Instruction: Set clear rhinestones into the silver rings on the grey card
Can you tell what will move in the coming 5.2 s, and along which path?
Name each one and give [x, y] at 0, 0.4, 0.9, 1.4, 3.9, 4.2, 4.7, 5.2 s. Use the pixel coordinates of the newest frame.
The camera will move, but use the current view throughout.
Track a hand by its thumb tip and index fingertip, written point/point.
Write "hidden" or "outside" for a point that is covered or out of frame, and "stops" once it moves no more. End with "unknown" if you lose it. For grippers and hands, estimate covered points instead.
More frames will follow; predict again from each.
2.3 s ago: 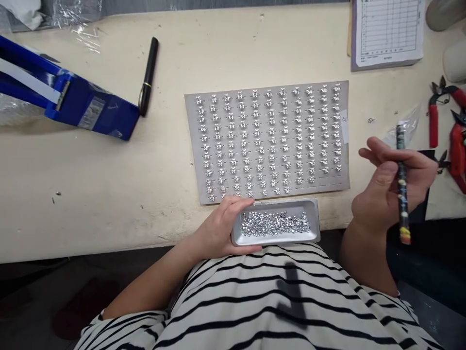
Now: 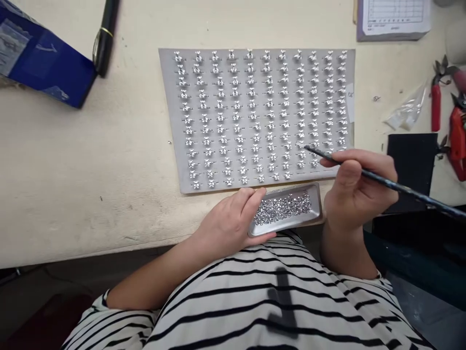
dark patterned rhinestone picker pencil: [386, 182] [372, 185] [366, 185] [364, 189] [343, 229] [381, 184] [394, 171] [402, 166]
right hand: [345, 167]/[334, 158] [316, 160]/[317, 151] [319, 161]/[314, 152] [319, 162]/[310, 156] [324, 217]/[308, 212] [367, 173]/[346, 176] [365, 160]/[353, 156] [368, 149]/[356, 145]

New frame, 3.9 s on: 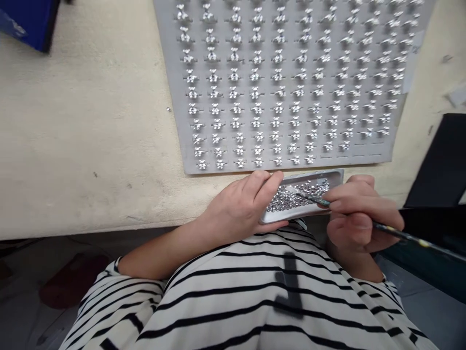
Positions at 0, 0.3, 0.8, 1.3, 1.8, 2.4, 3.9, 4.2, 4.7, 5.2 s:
small metal tray of rhinestones: [301, 196] [301, 197] [300, 196] [300, 196] [300, 196] [301, 195] [301, 195] [301, 195] [300, 199] [305, 208]
dark patterned rhinestone picker pencil: [383, 228] [451, 177] outside outside outside outside outside outside [429, 155] [433, 172]
grey card of silver rings: [290, 76] [290, 76] [290, 76] [290, 76] [290, 76] [290, 76] [290, 76] [290, 76] [281, 82] [272, 86]
left hand: [285, 221]/[282, 176] [284, 218]/[281, 175] [285, 218]/[281, 176] [284, 218]/[281, 175] [284, 218]/[279, 175] [284, 217]/[280, 175] [284, 218]/[279, 175] [284, 218]/[280, 175] [282, 220]/[280, 176] [280, 229]/[289, 182]
right hand: [358, 212]/[335, 204] [430, 161]/[395, 164] [422, 144]/[407, 138] [430, 129]/[411, 124] [434, 129]/[415, 121] [433, 126]/[413, 119] [429, 127]/[409, 120] [457, 131]/[430, 124] [424, 135]/[426, 115] [424, 151]/[431, 135]

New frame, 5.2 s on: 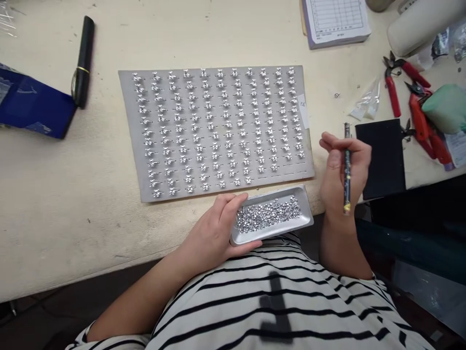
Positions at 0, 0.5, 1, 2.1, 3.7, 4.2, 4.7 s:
small metal tray of rhinestones: [271, 216] [281, 233] [259, 237] [265, 190] [246, 124] stops
dark patterned rhinestone picker pencil: [347, 168] [334, 230] [322, 222] [341, 188] hidden hidden [312, 107]
left hand: [257, 240]/[250, 196] [267, 257]/[264, 212] [250, 263]/[247, 217] [253, 224]/[240, 158] [233, 162]/[229, 94] [234, 160]/[228, 95] [232, 155]/[225, 98]
right hand: [336, 155]/[335, 143] [307, 250]/[313, 213] [293, 220]/[297, 221] [308, 180]/[311, 195] unknown

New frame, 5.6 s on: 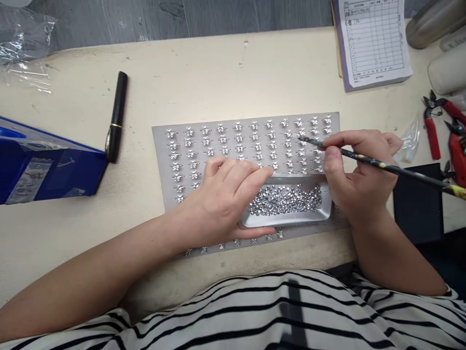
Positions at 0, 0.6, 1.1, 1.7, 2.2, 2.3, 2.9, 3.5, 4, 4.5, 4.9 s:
small metal tray of rhinestones: [286, 201] [285, 201] [285, 201] [292, 191] [292, 191] [292, 190] [288, 194] [286, 194] [286, 195] [286, 193] [290, 189]
dark patterned rhinestone picker pencil: [382, 165] [382, 164] [382, 166] [394, 209] [388, 213] [390, 213] [407, 149] [400, 150] [398, 149] [405, 152] [398, 204]
left hand: [272, 226]/[271, 173] [271, 226]/[271, 175] [272, 225]/[270, 175] [273, 222]/[272, 163] [273, 220]/[273, 163] [273, 221]/[273, 164] [271, 220]/[270, 166] [272, 220]/[267, 165] [272, 219]/[268, 166] [270, 218]/[271, 165] [268, 216]/[273, 161]
right hand: [331, 151]/[323, 147] [328, 150]/[321, 146] [327, 150]/[319, 148] [360, 195]/[346, 195] [352, 203]/[343, 201] [354, 203]/[343, 200] [349, 136]/[340, 130] [341, 137]/[332, 134] [341, 136]/[333, 133] [361, 138]/[348, 134] [363, 195]/[347, 198]

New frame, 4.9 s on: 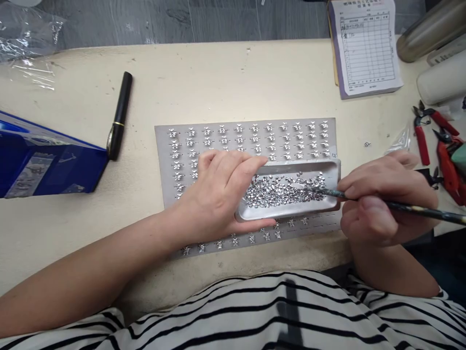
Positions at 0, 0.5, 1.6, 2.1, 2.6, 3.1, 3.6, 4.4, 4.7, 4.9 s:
small metal tray of rhinestones: [288, 190] [289, 190] [287, 199] [288, 199] [287, 199] [285, 195] [287, 191] [285, 193] stops
dark patterned rhinestone picker pencil: [390, 204] [392, 205] [401, 141] [401, 141] [402, 142] [404, 145] [404, 202] [425, 157] [409, 154] [407, 153]
right hand: [358, 196]/[343, 199] [373, 197]/[354, 196] [351, 133]/[341, 135] [353, 133]/[341, 135] [351, 134]/[341, 137] [368, 136]/[354, 139] [373, 189]/[354, 193] [364, 136]/[346, 134] [353, 137]/[339, 134] [352, 137]/[338, 132]

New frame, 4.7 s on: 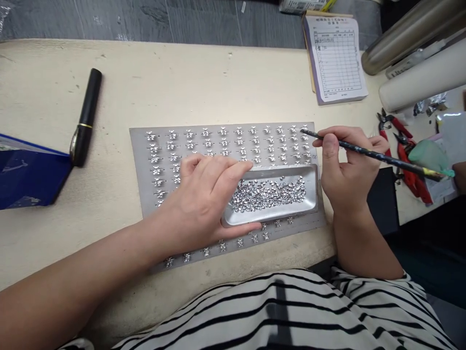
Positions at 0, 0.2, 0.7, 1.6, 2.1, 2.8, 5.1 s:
dark patterned rhinestone picker pencil: [374, 155] [373, 154] [369, 153] [373, 155] [362, 158] [365, 157] [372, 201]
right hand: [329, 140]/[317, 137] [327, 140]/[316, 136] [327, 139]/[315, 136] [328, 139]/[315, 138] [323, 142]/[311, 141] [327, 141]/[315, 141] [346, 189]/[330, 195]

